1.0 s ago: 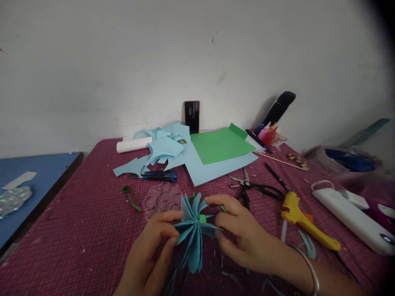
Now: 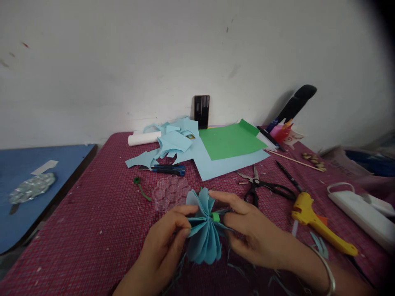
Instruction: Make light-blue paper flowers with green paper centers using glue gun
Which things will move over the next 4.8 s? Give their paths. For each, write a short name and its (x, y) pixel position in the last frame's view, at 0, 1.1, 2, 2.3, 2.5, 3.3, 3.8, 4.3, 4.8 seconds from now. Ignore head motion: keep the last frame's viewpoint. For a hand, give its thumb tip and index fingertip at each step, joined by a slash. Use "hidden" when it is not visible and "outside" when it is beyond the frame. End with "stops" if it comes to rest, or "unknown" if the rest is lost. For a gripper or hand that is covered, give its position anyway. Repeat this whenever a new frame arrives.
light-blue folded paper flower: (204, 225) (201, 224) (200, 221) (195, 220) (199, 218) (198, 215) (197, 220) (199, 217) (195, 217)
left hand: (184, 230)/(191, 236) (177, 214)/(182, 222) (179, 221)/(188, 219) (180, 213)/(183, 216) (182, 215)/(185, 219) (179, 211)/(185, 211) (180, 214)/(187, 215) (177, 214)/(187, 216) (178, 218)/(187, 219)
right hand: (232, 233)/(232, 242) (226, 231)/(227, 239) (222, 224)/(226, 232) (219, 241)/(218, 233) (224, 214)/(222, 219) (224, 211)/(219, 213) (199, 198)/(202, 200) (214, 198)/(207, 194) (237, 187)/(233, 191)

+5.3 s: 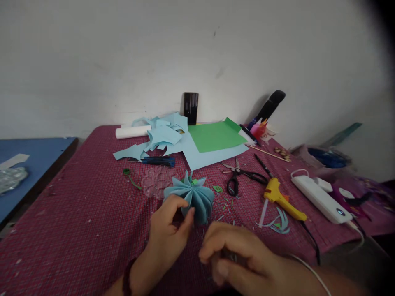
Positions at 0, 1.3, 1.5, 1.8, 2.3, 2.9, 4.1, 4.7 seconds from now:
light-blue folded paper flower: (191, 197) (191, 200) (192, 203) (193, 202) (189, 198) (191, 210) (194, 207) (197, 206)
left hand: (189, 208)/(190, 213) (172, 198)/(183, 199) (173, 200)/(187, 200) (182, 201)/(187, 201) (175, 197)/(183, 199) (182, 200)/(185, 205) (187, 199)/(189, 201) (186, 199)/(191, 201)
right hand: (216, 258)/(205, 259) (208, 184)/(205, 186) (207, 184)/(204, 189) (206, 187)/(203, 193) (199, 177)/(195, 181) (198, 221)/(198, 217) (206, 203)/(199, 206) (207, 208)/(198, 210)

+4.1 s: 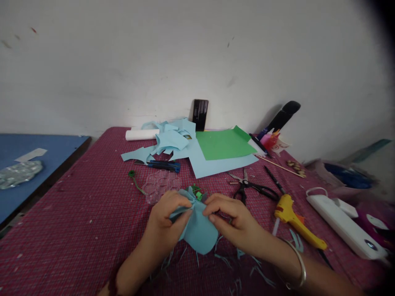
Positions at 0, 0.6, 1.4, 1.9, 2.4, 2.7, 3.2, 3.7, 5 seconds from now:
light-blue folded paper flower: (197, 220) (200, 220) (208, 230) (209, 227) (209, 231) (211, 235) (205, 258) (202, 265) (200, 269)
black-handled scissors: (249, 186) (249, 186) (257, 179) (285, 208) (257, 220) (250, 217) (238, 208) (226, 212) (224, 226)
left hand: (190, 210)/(193, 213) (189, 210)/(195, 213) (195, 219)/(210, 221) (205, 221)/(217, 223) (206, 224)/(217, 227) (206, 220)/(214, 225) (204, 227)/(209, 233) (207, 236)/(211, 246) (199, 252)/(207, 258)
right hand: (210, 217)/(203, 220) (211, 223)/(202, 225) (262, 181)/(253, 172) (267, 216)/(259, 215) (256, 224)/(254, 225) (255, 223)/(251, 223) (246, 224)/(248, 223) (241, 229)/(242, 224) (243, 242)/(246, 239)

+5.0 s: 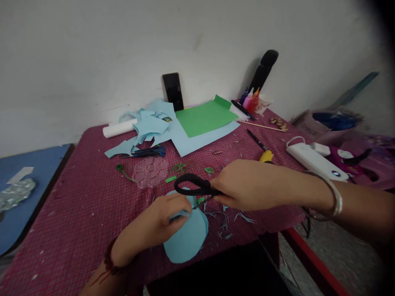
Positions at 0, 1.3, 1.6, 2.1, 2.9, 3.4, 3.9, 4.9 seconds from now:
light-blue folded paper flower: (186, 225) (185, 218) (184, 217) (184, 216) (184, 216) (183, 219) (182, 215) (178, 215)
black-handled scissors: (201, 189) (201, 192) (204, 193) (202, 193) (203, 190) (197, 189) (219, 149) (240, 146)
left hand: (184, 214)/(190, 217) (178, 206)/(185, 212) (177, 208)/(183, 215) (177, 206)/(185, 212) (175, 206)/(183, 214) (177, 206)/(182, 214) (180, 203)/(185, 207) (173, 211)/(181, 215)
right hand: (217, 197)/(222, 195) (217, 199)/(221, 196) (220, 195)/(223, 195) (219, 195)/(221, 195) (218, 196)/(222, 195) (215, 193)/(221, 193) (224, 162)/(225, 161) (212, 171)/(208, 172)

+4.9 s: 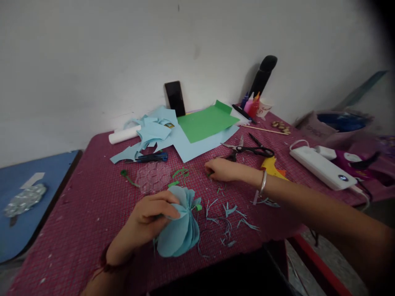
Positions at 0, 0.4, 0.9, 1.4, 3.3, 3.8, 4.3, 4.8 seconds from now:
light-blue folded paper flower: (180, 220) (173, 212) (172, 211) (171, 212) (188, 217) (191, 212) (188, 207) (186, 210)
small green paper leaf: (209, 176) (192, 173) (182, 191) (178, 190) (187, 195) (197, 184) (211, 185) (211, 185)
left hand: (175, 216)/(183, 220) (170, 205)/(175, 208) (171, 203)/(177, 205) (170, 199)/(172, 201) (181, 208)/(176, 196) (186, 209)/(189, 201) (178, 199)/(178, 189) (177, 200)/(182, 189)
right hand: (214, 176)/(210, 177) (188, 178)/(193, 177) (179, 193)/(182, 194) (175, 192)/(182, 192) (253, 191)/(252, 193) (206, 178)/(209, 182) (222, 175)/(214, 170) (195, 199)/(180, 194)

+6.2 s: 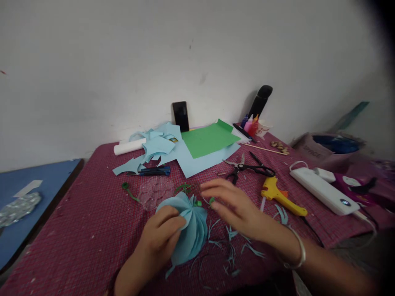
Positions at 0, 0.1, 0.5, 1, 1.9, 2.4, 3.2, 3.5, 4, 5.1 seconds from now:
light-blue folded paper flower: (187, 226) (189, 223) (188, 221) (190, 225) (187, 224) (185, 224) (188, 236) (191, 242) (189, 242) (188, 244)
small green paper leaf: (211, 201) (211, 201) (211, 201) (211, 201) (211, 201) (211, 201) (211, 201) (213, 201) (207, 196) (193, 215)
yellow glue gun: (276, 193) (276, 193) (275, 191) (317, 189) (233, 209) (243, 204) (279, 198) stops
left hand: (178, 221)/(189, 224) (177, 221)/(188, 224) (178, 219)/(182, 218) (179, 222)/(185, 224) (177, 221)/(185, 223) (177, 222)/(184, 223) (173, 225)/(174, 228) (178, 228)/(183, 234) stops
right hand: (215, 204)/(203, 197) (240, 185)/(231, 175) (278, 199)/(273, 182) (311, 190)/(295, 188) (228, 216)/(215, 198) (242, 215)/(225, 194) (250, 198)/(244, 195) (215, 205)/(210, 199) (210, 195)/(211, 195) (195, 217)/(191, 220)

